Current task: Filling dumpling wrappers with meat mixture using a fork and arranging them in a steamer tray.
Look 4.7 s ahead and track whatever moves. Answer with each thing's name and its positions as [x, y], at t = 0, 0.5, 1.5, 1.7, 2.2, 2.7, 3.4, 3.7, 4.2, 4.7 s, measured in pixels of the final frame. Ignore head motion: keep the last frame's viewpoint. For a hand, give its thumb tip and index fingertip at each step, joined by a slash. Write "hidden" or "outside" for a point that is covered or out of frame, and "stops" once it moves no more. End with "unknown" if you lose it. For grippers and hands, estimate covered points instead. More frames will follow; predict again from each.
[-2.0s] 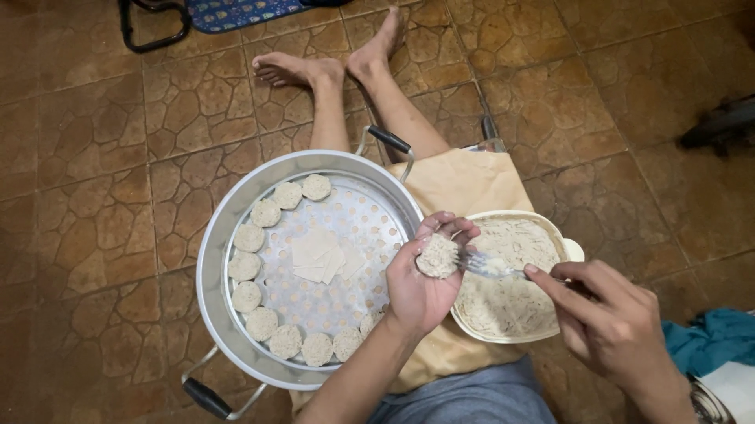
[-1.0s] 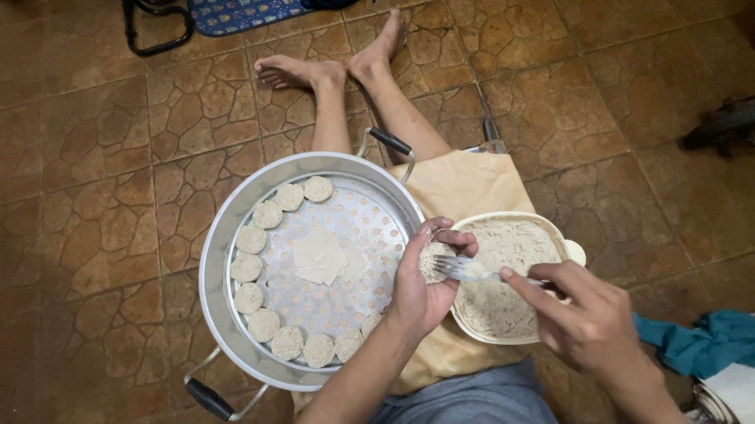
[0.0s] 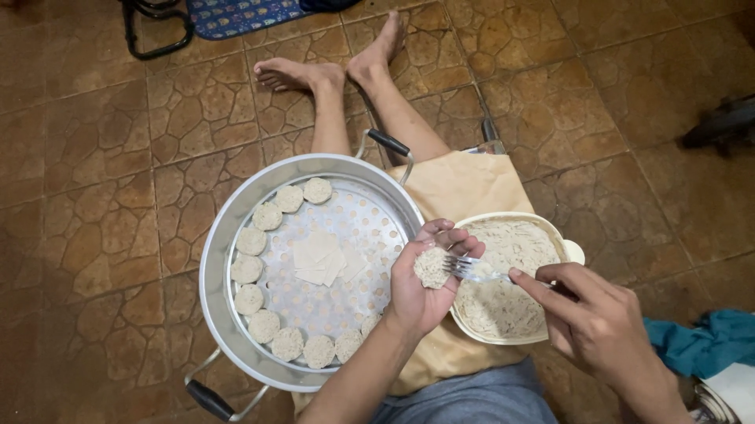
metal fork: [501, 277] [492, 285] [509, 280] [501, 278] [501, 278] [470, 281] [501, 278] [511, 275] [494, 283] [483, 276]
right hand: [550, 310]/[513, 275] [544, 310]/[503, 281] [566, 306]/[526, 279] [553, 306]/[515, 276] [554, 304]/[516, 275] [519, 305]/[481, 279] [559, 296]/[517, 274] [559, 299]/[527, 273] [544, 309]/[507, 279] [536, 305]/[498, 274]

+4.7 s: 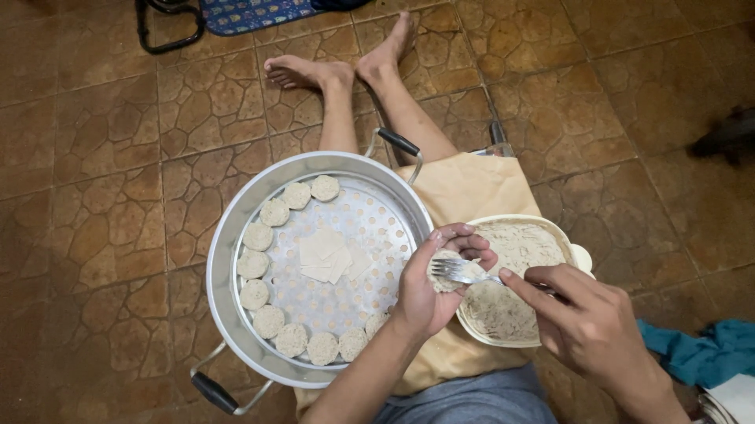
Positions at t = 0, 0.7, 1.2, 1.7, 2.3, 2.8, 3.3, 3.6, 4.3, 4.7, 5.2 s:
metal fork: [490, 278] [511, 278] [525, 277] [518, 275] [518, 278] [526, 280] [533, 274] [569, 272] [596, 302] [577, 301] [576, 296]
left hand: [439, 236]/[467, 227] [440, 236]/[463, 215] [442, 243]/[465, 225] [432, 236]/[456, 223] [441, 240]/[471, 224] [434, 238]/[452, 221] [408, 228]/[455, 219] [407, 226]/[452, 214] [421, 227]/[454, 218] [418, 226]/[454, 216] [411, 228]/[456, 215]
right hand: [542, 309]/[505, 277] [566, 297]/[528, 276] [585, 308]/[540, 274] [569, 302]/[529, 271] [576, 297]/[533, 272] [584, 303]/[543, 278] [585, 289]/[549, 270] [632, 307]/[610, 272] [630, 317]/[624, 302] [597, 304]/[602, 299] [587, 298]/[591, 281]

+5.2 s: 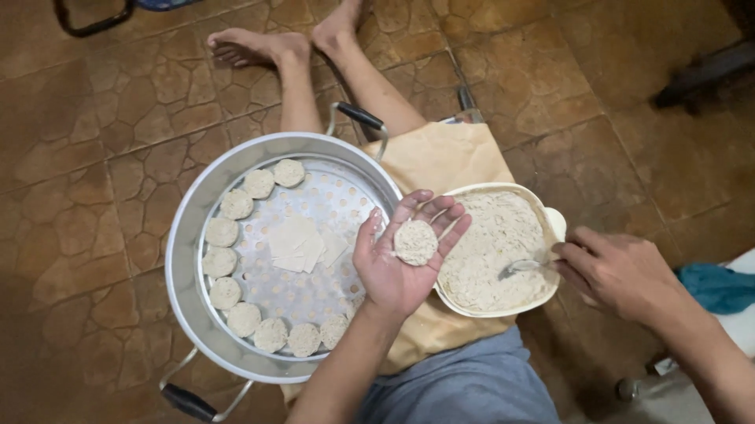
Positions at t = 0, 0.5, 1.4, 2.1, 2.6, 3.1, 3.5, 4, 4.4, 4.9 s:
metal fork: [550, 264] [507, 259] stops
round filled dumpling: [415, 241] [419, 243] [388, 258] [392, 259] [400, 260] [420, 271] stops
square dumpling wrapper: hidden hidden hidden hidden [224, 241] [224, 241] [235, 246] [238, 247] [222, 253] [421, 268]
left hand: [378, 211]/[424, 194] [345, 214]/[420, 191] [161, 294]/[198, 260] [191, 292]/[213, 274] [199, 293]/[221, 277] [215, 294]/[231, 280] [215, 295]/[234, 279] [195, 306]/[237, 271] [195, 308]/[239, 255] [410, 236]/[462, 194]
right hand: [561, 264]/[564, 247] [470, 283]/[469, 230] [356, 285]/[336, 271] [336, 256]/[318, 272] [342, 259]/[338, 275] [306, 236]/[294, 223] [292, 228]/[289, 219] [292, 230]/[292, 222] [310, 215]/[306, 213] [502, 275]/[488, 263]

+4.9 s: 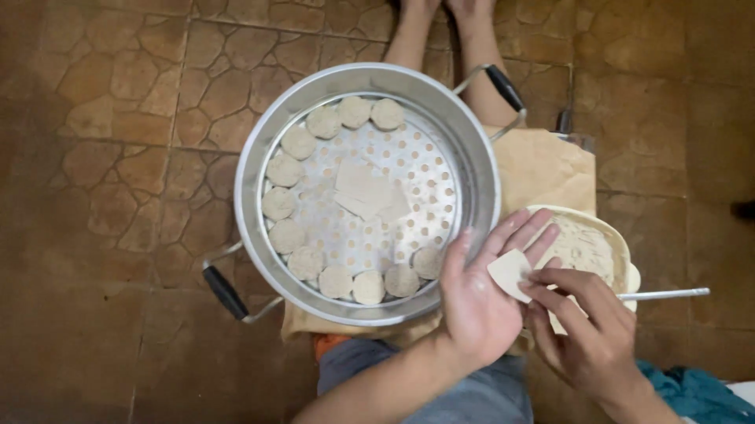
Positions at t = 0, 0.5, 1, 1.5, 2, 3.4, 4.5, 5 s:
metal fork: [637, 296] [637, 296] [637, 296] [637, 296] [630, 295] [599, 282] [587, 284] [587, 287]
square dumpling wrapper: [511, 273] [657, 269] [677, 253] [713, 240] [651, 218] [628, 205] stops
left hand: [464, 232]/[526, 211] [539, 223]/[606, 203] [548, 209]/[618, 195] [573, 195]/[647, 201] [539, 165]/[614, 177] [533, 157]/[592, 168] stops
right hand: [534, 302]/[528, 286] [594, 307]/[595, 277] [583, 290]/[592, 279] [603, 281]/[609, 258] [667, 287]/[681, 263] [636, 268]/[651, 278] [627, 271]/[630, 276] [625, 276]/[626, 280]

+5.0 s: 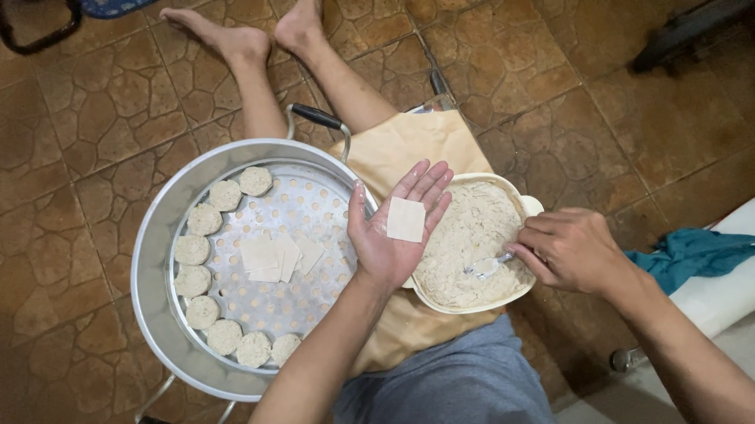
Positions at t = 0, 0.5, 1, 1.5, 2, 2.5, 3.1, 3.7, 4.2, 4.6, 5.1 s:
metal fork: [508, 256] [515, 229] [488, 212] [504, 213] [510, 220] [533, 205] [519, 235] [546, 226] [535, 207] [530, 206] [528, 212]
square dumpling wrapper: [406, 219] [411, 222] [438, 223] [463, 226] [466, 239] [436, 205] [422, 194] stops
left hand: [359, 182]/[427, 162] [364, 181]/[437, 164] [399, 182]/[454, 188] [443, 214]/[474, 211] [456, 222]/[481, 233] [419, 196]/[443, 193] [406, 189]/[434, 182] stops
right hand: [516, 242]/[522, 244] [533, 224]/[529, 221] [525, 220]/[498, 206] [547, 218]/[511, 207] [558, 225]/[515, 210] [592, 224]/[547, 194] [542, 233]/[539, 218] [572, 227]/[585, 215] [561, 205]/[570, 209] [537, 207]/[558, 208] [534, 206]/[551, 209]

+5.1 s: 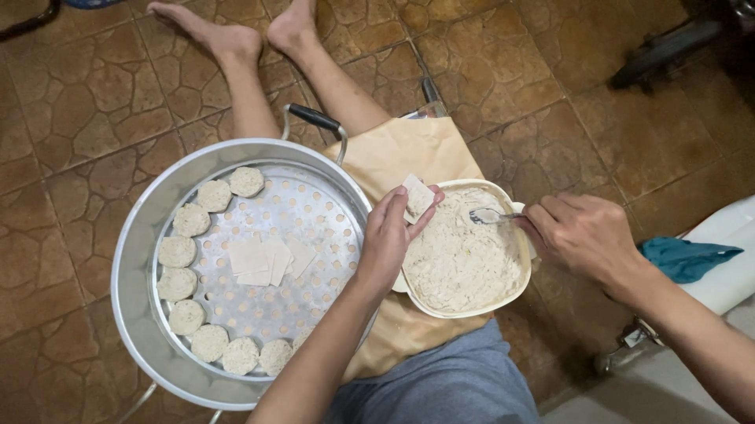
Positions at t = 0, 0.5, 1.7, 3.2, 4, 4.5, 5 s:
metal fork: [518, 217] [520, 220] [498, 219] [509, 224] [515, 218] [510, 219] [499, 223]
square dumpling wrapper: [416, 198] [417, 198] [452, 232] [450, 228] [442, 216] [441, 219] [445, 224]
left hand: [400, 192]/[429, 188] [401, 192]/[429, 188] [429, 205]/[460, 205] [435, 218]/[456, 217] [424, 208]/[449, 210] [426, 211]/[446, 219] [428, 214]/[451, 210]
right hand: [523, 211]/[539, 214] [525, 213]/[551, 224] [548, 230]/[503, 216] [559, 225]/[527, 216] [569, 241]/[533, 215] [559, 229]/[529, 212] [550, 233]/[513, 215]

